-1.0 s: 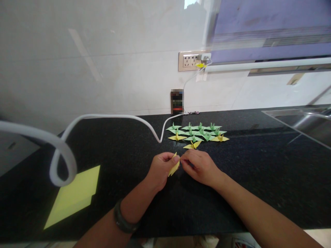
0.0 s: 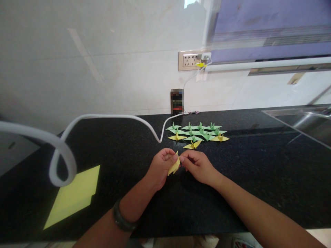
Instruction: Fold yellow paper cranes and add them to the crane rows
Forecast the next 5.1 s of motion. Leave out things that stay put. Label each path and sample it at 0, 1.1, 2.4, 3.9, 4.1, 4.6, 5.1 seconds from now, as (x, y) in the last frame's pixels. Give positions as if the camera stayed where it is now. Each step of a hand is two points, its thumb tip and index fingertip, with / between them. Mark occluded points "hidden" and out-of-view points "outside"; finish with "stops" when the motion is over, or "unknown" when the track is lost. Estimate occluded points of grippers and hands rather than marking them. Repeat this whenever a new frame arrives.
yellow paper crane: (175, 165) (180, 162) (181, 157) (172, 153) (169, 151) (176, 167) (177, 168)
left hand: (179, 156)/(175, 155) (180, 161)/(179, 165) (176, 157)/(178, 167) (168, 149)/(170, 154) (165, 148)/(166, 154) (174, 159)/(171, 165) (175, 159)/(173, 166)
right hand: (182, 159)/(181, 164) (183, 160)/(185, 168) (186, 157)/(186, 160) (182, 156)/(181, 163) (188, 150)/(188, 156) (182, 166)/(180, 166) (185, 164)/(184, 167)

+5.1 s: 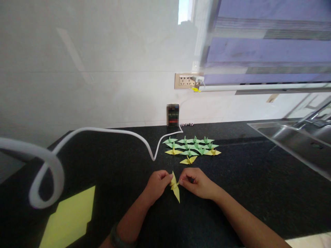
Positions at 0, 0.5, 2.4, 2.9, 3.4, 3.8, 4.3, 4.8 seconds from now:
yellow paper crane: (175, 186) (207, 154) (206, 160) stops
yellow paper sheet: (71, 213) (71, 213) (79, 230) (72, 221) (112, 167) (178, 165) (173, 167) (177, 167)
left hand: (173, 176)/(171, 183) (170, 171)/(168, 179) outside/(73, 247) (59, 238)/(65, 237) (111, 185)/(116, 176) (178, 183)/(177, 167) (167, 158)/(176, 158) (170, 167)/(176, 162)
right hand: (182, 183)/(182, 186) (212, 155)/(212, 159) unknown

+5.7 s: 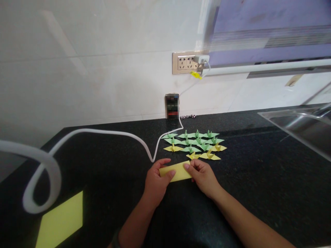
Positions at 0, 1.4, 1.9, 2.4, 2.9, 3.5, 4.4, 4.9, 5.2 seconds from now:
yellow paper sheet: (176, 172) (176, 172) (176, 172) (177, 172) (179, 178) (175, 169) (177, 169) (177, 167) (164, 163)
left hand: (175, 171)/(169, 161) (174, 170)/(169, 165) (175, 169)/(170, 166) (176, 170)/(172, 167) (176, 172)/(177, 175) (170, 167)/(171, 169) (171, 167)/(171, 172) (168, 167)/(169, 170) (158, 162)/(160, 165)
right hand: (187, 165)/(190, 173) (187, 165)/(189, 173) (188, 164)/(190, 173) (187, 165)/(189, 174) (185, 168)/(186, 174) (180, 169)/(182, 177) (179, 170)/(177, 176) (169, 181)/(170, 189) (168, 186)/(168, 189)

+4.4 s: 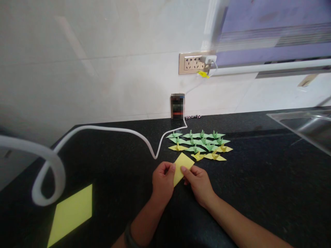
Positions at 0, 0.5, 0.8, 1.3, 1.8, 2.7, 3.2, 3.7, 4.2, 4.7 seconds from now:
yellow paper sheet: (181, 168) (181, 166) (168, 161) (181, 168) (179, 169) (185, 176) (179, 169) (169, 161) (178, 167) (178, 167)
left hand: (175, 166)/(175, 170) (172, 165)/(173, 168) (163, 160)/(164, 163) (179, 167)/(180, 172) (179, 169)/(178, 177) (184, 173)/(181, 181) (178, 166)/(179, 171) (169, 161)/(170, 162) (177, 165)/(180, 166) (177, 164)/(181, 163)
right hand: (183, 168)/(181, 174) (173, 179)/(174, 187) (172, 183)/(172, 187) (179, 175)/(177, 176) (184, 168)/(183, 171) (197, 157)/(194, 160) (183, 169)/(183, 176) (179, 177)/(180, 181) (187, 174)/(178, 171) (185, 172)/(184, 176)

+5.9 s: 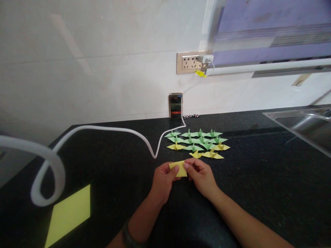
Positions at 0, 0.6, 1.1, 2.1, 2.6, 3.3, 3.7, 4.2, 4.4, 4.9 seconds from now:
yellow paper sheet: (178, 169) (179, 170) (179, 170) (178, 172) (177, 172) (176, 172) (176, 171) (178, 171) (181, 178) (181, 173)
left hand: (179, 167)/(181, 165) (179, 167)/(181, 166) (180, 167)/(181, 166) (175, 165)/(175, 168) (174, 165)/(174, 168) (175, 165)/(175, 168) (173, 164)/(174, 166) (176, 166)/(177, 167) (180, 172)/(183, 171) (176, 168)/(179, 171)
right hand: (185, 165)/(183, 165) (186, 164)/(185, 167) (186, 164)/(185, 168) (188, 167)/(185, 170) (184, 180)/(181, 173) (180, 170)/(179, 169) (182, 168)/(181, 172) (186, 170)/(185, 173) (188, 176)/(187, 179) (184, 170)/(186, 172)

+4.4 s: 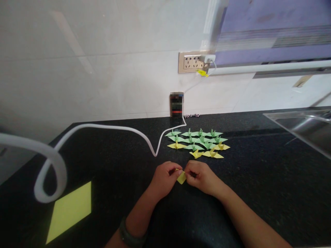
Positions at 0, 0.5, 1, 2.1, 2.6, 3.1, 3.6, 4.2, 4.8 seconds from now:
yellow paper sheet: (182, 177) (181, 172) (182, 172) (182, 172) (182, 173) (182, 171) (176, 170) (183, 168) (183, 172)
left hand: (180, 171)/(183, 170) (177, 167)/(179, 170) (178, 168)/(180, 171) (177, 167)/(179, 171) (179, 168)/(180, 171) (179, 167)/(179, 168) (172, 162)/(172, 166) (177, 163)/(180, 163) (178, 167)/(179, 164)
right hand: (188, 175)/(187, 178) (185, 169)/(186, 171) (186, 169)/(187, 172) (185, 170)/(186, 169) (184, 168)/(183, 169) (186, 165)/(183, 171) (184, 168)/(182, 174) (187, 161)/(185, 167) (185, 163)/(184, 171)

